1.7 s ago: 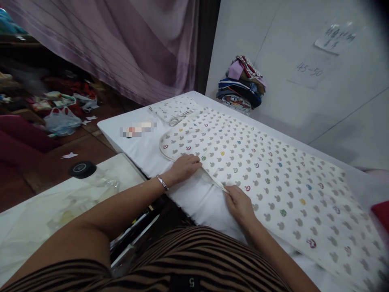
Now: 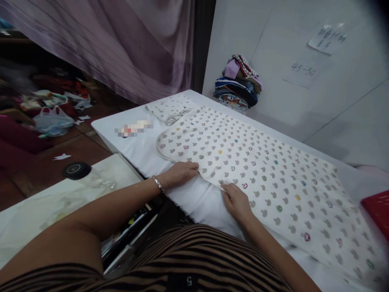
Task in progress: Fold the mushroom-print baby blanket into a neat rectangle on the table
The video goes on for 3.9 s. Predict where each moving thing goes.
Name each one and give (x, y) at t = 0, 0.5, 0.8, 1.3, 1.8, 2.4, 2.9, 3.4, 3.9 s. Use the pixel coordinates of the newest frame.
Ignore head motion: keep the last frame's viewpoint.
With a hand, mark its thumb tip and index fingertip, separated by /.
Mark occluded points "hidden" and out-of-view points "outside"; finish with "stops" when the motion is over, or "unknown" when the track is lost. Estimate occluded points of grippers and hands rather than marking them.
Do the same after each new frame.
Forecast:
white mushroom-print baby blanket: (257, 165) (256, 166) (256, 165) (255, 163) (253, 165) (252, 163) (252, 163) (250, 160) (246, 156)
left hand: (195, 174)/(198, 176) (198, 172)/(197, 176) (197, 166)/(195, 170) (192, 169)/(191, 173) unknown
right hand: (225, 192)/(220, 188) (225, 192)/(220, 188) (229, 190)/(223, 185) (229, 187)/(224, 185) (227, 190)/(222, 190) (226, 190)/(221, 188) (221, 189)/(216, 188) (211, 187)/(208, 183) (200, 179)/(197, 182)

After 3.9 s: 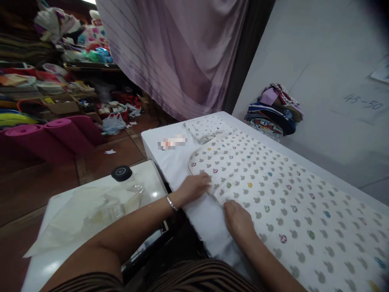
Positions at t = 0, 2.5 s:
left hand: (207, 185)/(208, 184) (187, 174)/(190, 174)

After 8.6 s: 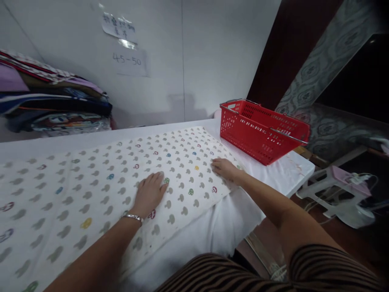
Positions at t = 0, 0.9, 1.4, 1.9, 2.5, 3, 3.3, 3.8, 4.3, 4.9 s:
white mushroom-print baby blanket: (131, 180) (131, 180) (131, 180) (131, 180) (131, 180) (131, 180) (131, 180) (131, 180) (133, 172) (131, 184)
left hand: (166, 184)/(163, 176) (151, 163)/(145, 158) (145, 153)/(138, 148) (149, 153)/(144, 149) (145, 168)/(142, 160) (140, 171)/(137, 161) (140, 171)/(137, 161) (140, 168)/(137, 159) (166, 198)/(164, 184) (185, 206)/(185, 199)
right hand: (213, 170)/(210, 168) (191, 154)/(190, 150) (181, 144)/(181, 141) (162, 147)/(163, 144) (182, 148)/(183, 144) (195, 140)/(197, 139) (194, 135)/(196, 134) (208, 143)/(210, 140) (232, 158)/(232, 155) (233, 163)/(231, 162)

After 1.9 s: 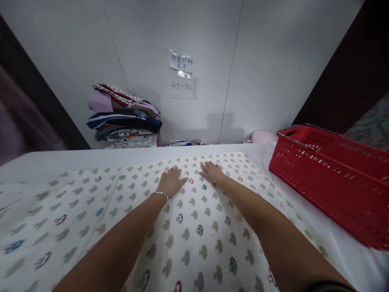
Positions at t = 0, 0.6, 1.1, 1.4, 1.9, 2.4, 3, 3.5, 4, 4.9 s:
white mushroom-print baby blanket: (167, 208) (167, 208) (167, 208) (167, 208) (167, 208) (167, 202) (163, 221) (163, 214) (163, 214) (180, 199)
left hand: (186, 178)/(181, 170) (180, 199)/(178, 185) (174, 199)/(174, 184) (174, 199)/(173, 185) (175, 196)/(173, 182) (200, 260)/(198, 229) outside/(226, 275) (219, 259)/(216, 263) (215, 251)/(214, 257) outside
right hand: (200, 172)/(200, 167) (223, 179)/(223, 172) (237, 169)/(238, 167) (236, 161)/(237, 159) (255, 177)/(257, 171) (295, 209)/(293, 203) (303, 226)/(296, 219) (273, 236)/(268, 238) (270, 228)/(267, 230) (315, 232)/(320, 238)

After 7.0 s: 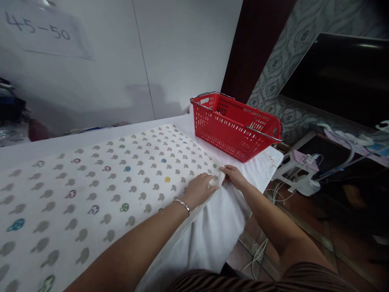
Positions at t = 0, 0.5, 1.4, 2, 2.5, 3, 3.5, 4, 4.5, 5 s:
left hand: (215, 186)/(213, 181) (213, 173)/(213, 176) (213, 166)/(213, 173) (213, 171)/(214, 173) (190, 174)/(189, 167) (203, 190)/(200, 185) (199, 200)/(199, 200) (206, 198)/(208, 196) (213, 201)/(216, 200) (208, 196)/(211, 196)
right hand: (220, 167)/(222, 171) (212, 164)/(215, 169) (216, 165)/(217, 169) (221, 162)/(224, 167) (225, 170)/(229, 172) (227, 169)/(231, 172) (226, 167)/(227, 169) (226, 167)/(226, 168) (228, 171)/(227, 168) (232, 177)/(228, 173)

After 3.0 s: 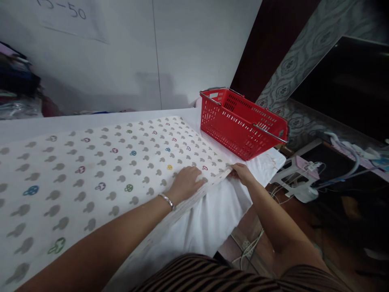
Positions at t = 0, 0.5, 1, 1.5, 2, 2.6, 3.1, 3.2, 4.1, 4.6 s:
left hand: (204, 182)/(201, 177) (199, 190)/(199, 190) (206, 189)/(208, 188) (212, 192)/(215, 192) (208, 187)/(211, 188) (210, 191)/(218, 182) (214, 192)/(222, 178) (213, 192)/(222, 179) (213, 193)/(217, 190) (213, 195)/(217, 191)
right hand: (229, 165)/(233, 168) (227, 163)/(229, 164) (228, 162)/(228, 163) (229, 167)/(228, 164) (232, 173)/(229, 168) (232, 177)/(227, 177) (231, 178)/(226, 179) (231, 178)/(226, 178) (230, 180)/(224, 182) (222, 163)/(224, 164)

